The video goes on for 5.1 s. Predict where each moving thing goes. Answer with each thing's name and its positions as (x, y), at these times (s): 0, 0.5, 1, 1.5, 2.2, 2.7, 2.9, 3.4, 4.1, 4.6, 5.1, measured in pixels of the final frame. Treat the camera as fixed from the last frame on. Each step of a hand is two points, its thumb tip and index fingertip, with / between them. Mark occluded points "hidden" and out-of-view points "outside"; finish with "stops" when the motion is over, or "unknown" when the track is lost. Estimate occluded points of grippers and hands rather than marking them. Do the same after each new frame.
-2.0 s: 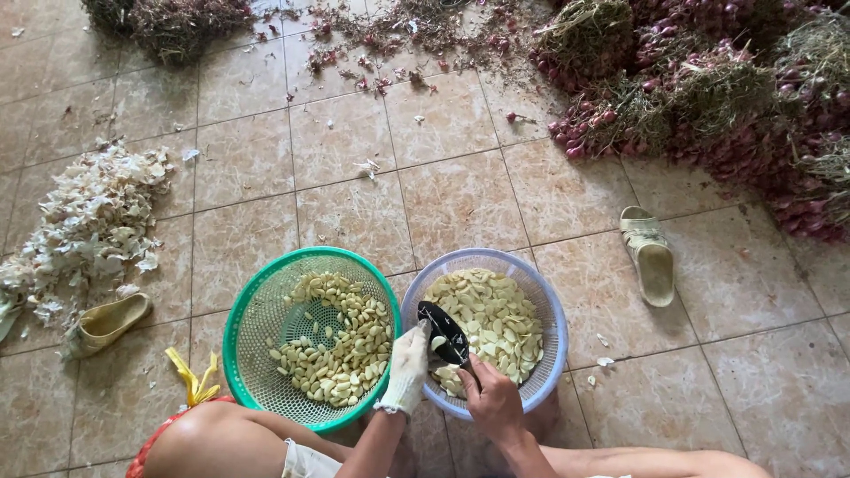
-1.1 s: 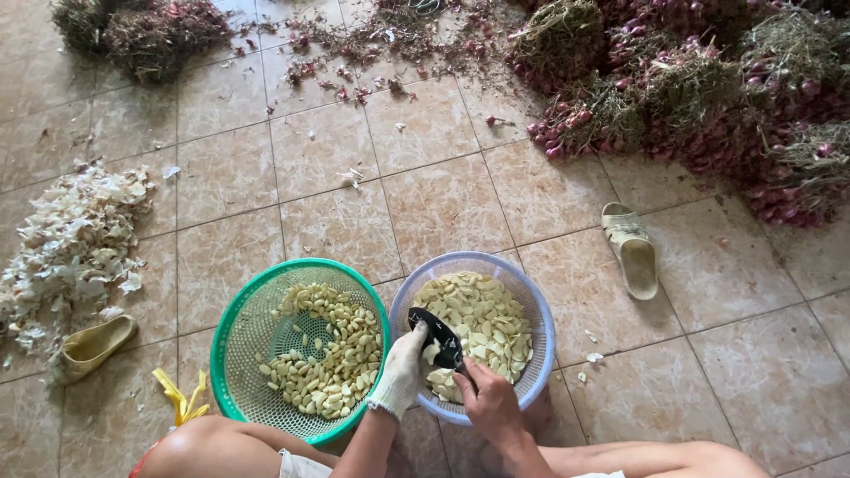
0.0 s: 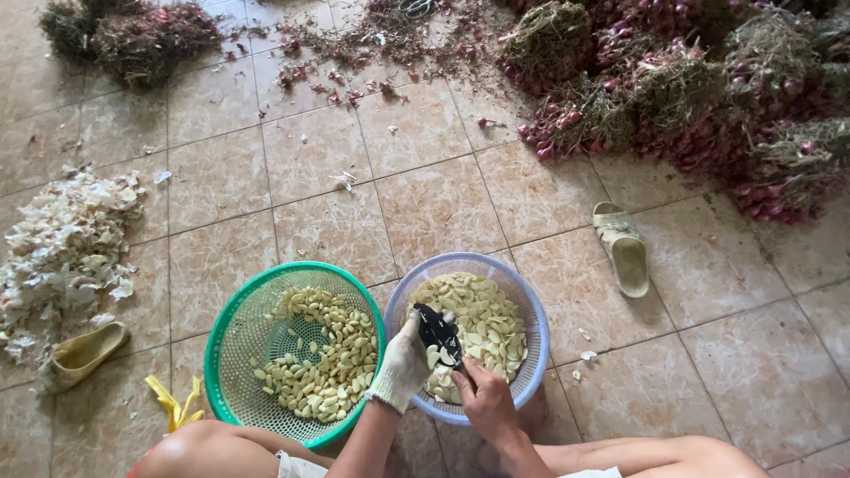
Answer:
black hand slicer with wooden handle: (442, 337) (442, 341) (442, 338) (449, 333) (459, 324) (477, 319) (477, 317) (459, 311) (457, 318) (444, 328) (443, 332)
left hand: (418, 328)/(430, 316) (407, 317)/(433, 307) (420, 317)/(436, 321) (433, 322)/(442, 321) (455, 325)/(459, 343) (404, 317)/(408, 311) (319, 297)/(318, 293) (350, 358)/(356, 344) (325, 357)/(326, 362) (378, 327)/(389, 325) (411, 333)/(435, 333)
right hand: (454, 375)/(460, 358) (454, 380)/(463, 362) (456, 375)/(464, 355) (461, 372)/(471, 352) (470, 363)/(480, 344) (485, 355)/(497, 334) (483, 353)/(498, 334) (468, 348)/(478, 329) (467, 356)/(480, 335) (456, 369)/(464, 352) (455, 371)/(463, 352)

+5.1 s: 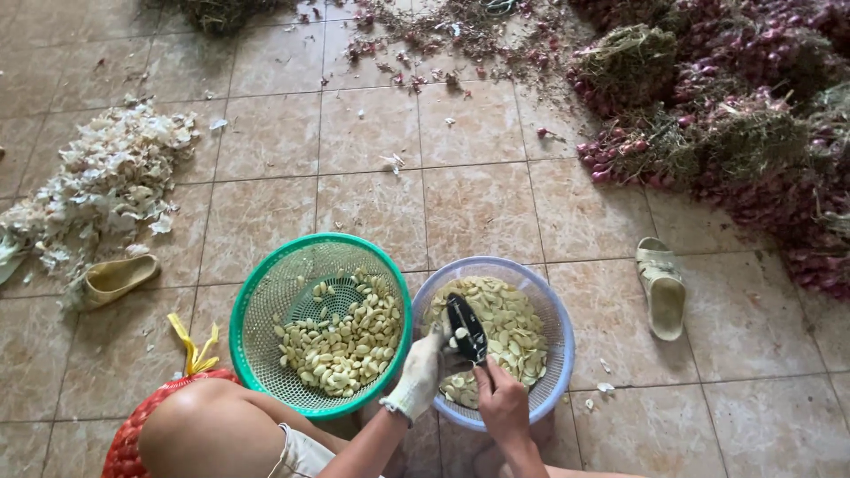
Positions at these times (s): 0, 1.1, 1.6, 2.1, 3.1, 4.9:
black hand slicer with wooden handle: (467, 332) (474, 331) (467, 336) (477, 327) (484, 320) (460, 333)
left hand: (439, 326)/(461, 331) (452, 329)/(472, 327) (448, 319)/(463, 321) (485, 341)/(483, 349) (361, 336)/(362, 328) (432, 323)/(444, 327)
right hand: (473, 373)/(484, 356) (482, 368)/(490, 354) (476, 372)/(486, 358) (490, 368)/(497, 349) (487, 363)/(500, 346) (468, 373)/(471, 365)

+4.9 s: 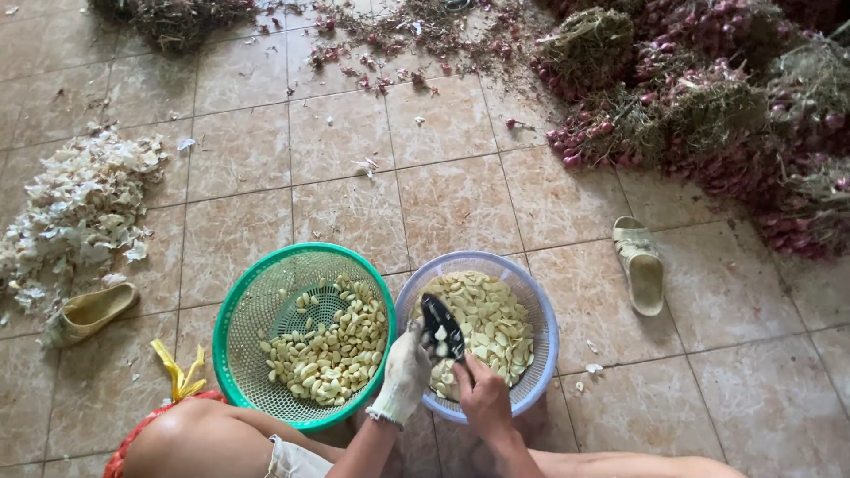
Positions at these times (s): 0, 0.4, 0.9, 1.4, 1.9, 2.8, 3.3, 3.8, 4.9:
black hand slicer with wooden handle: (445, 329) (440, 339) (444, 336) (453, 330) (449, 331) (457, 323) (472, 320) (479, 316) (461, 317)
left hand: (416, 322)/(429, 325) (417, 333)/(420, 320) (415, 315)/(435, 308) (419, 317)/(442, 314) (422, 312)/(433, 326) (450, 317)/(449, 332) (468, 344)/(465, 344) (346, 328)/(359, 316) (340, 369)/(343, 371)
right hand: (455, 369)/(459, 360) (451, 377)/(457, 366) (455, 374)/(461, 360) (463, 367)/(464, 358) (459, 370)/(472, 351) (466, 364)/(477, 346) (481, 359)/(492, 338) (484, 355)/(500, 336) (467, 356)/(483, 337)

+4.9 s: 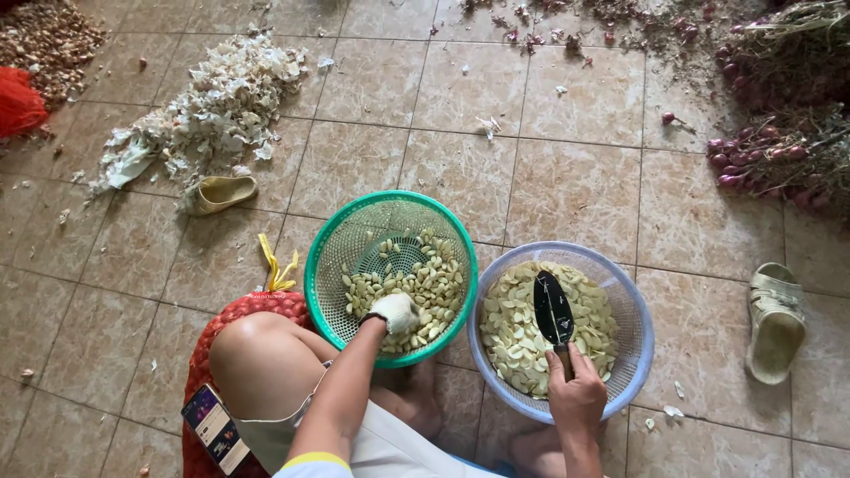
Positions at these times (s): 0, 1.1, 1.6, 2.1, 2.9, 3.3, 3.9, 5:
black hand slicer with wooden handle: (554, 313) (522, 321) (533, 319) (538, 316) (556, 314) (536, 321) (555, 316) (550, 315)
left hand: (414, 320)/(416, 322) (497, 297)/(513, 299) (524, 316)/(539, 316) (512, 310)/(529, 312) (527, 320)/(554, 320) (519, 301)/(542, 302) (553, 335)/(554, 335) (422, 310)/(417, 310)
right hand: (549, 354)/(570, 341) (522, 363)/(536, 349) (534, 359)/(545, 346) (537, 358)/(549, 345) (551, 355)/(566, 345) (535, 362)/(550, 350) (550, 360)/(571, 346) (544, 355)/(566, 340)

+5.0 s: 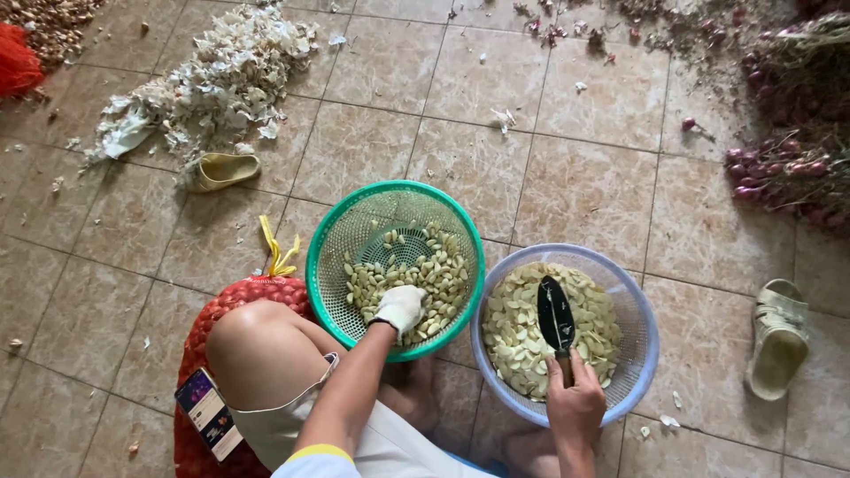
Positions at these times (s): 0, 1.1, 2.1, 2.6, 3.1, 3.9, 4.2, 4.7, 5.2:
black hand slicer with wooden handle: (556, 320) (520, 328) (542, 322) (543, 328) (544, 329) (579, 323) (569, 321) (569, 316) (562, 313)
left hand: (424, 304)/(419, 303) (498, 294)/(511, 293) (533, 305)/(541, 304) (504, 306)/(529, 300) (535, 299)/(554, 301) (561, 342)/(570, 324) (560, 341)/(560, 324) (419, 290)/(418, 292) (409, 307)/(419, 301)
right hand: (548, 360)/(571, 346) (522, 372)/(535, 355) (537, 365)/(549, 353) (538, 370)/(552, 357) (539, 371)/(556, 359) (569, 368)/(595, 352) (568, 370)/(584, 348) (559, 361)/(585, 343) (552, 361)/(577, 343)

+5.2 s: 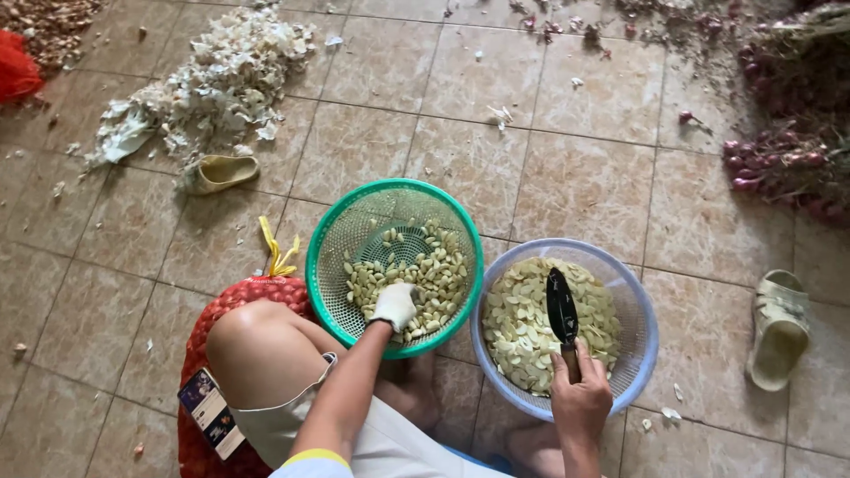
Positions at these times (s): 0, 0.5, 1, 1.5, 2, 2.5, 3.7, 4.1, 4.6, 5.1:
black hand slicer with wooden handle: (562, 309) (552, 312) (544, 312) (544, 312) (532, 324) (558, 321) (555, 319) (566, 318) (577, 318) (559, 317)
left hand: (410, 306)/(419, 299) (411, 317)/(418, 312) (496, 343)/(507, 333) (533, 360)/(545, 353) (500, 304)/(522, 307) (513, 309)/(537, 313) (520, 297)/(544, 318) (555, 337)/(556, 334) (497, 303)/(498, 292) (432, 317)/(429, 317)
right hand: (553, 357)/(577, 339) (543, 356)/(566, 343) (524, 356)/(534, 347) (533, 365)/(549, 345) (532, 363)/(544, 353) (549, 360)/(547, 362) (554, 358)/(566, 347) (559, 361)/(579, 347) (565, 360)/(589, 347) (551, 360)/(574, 346)

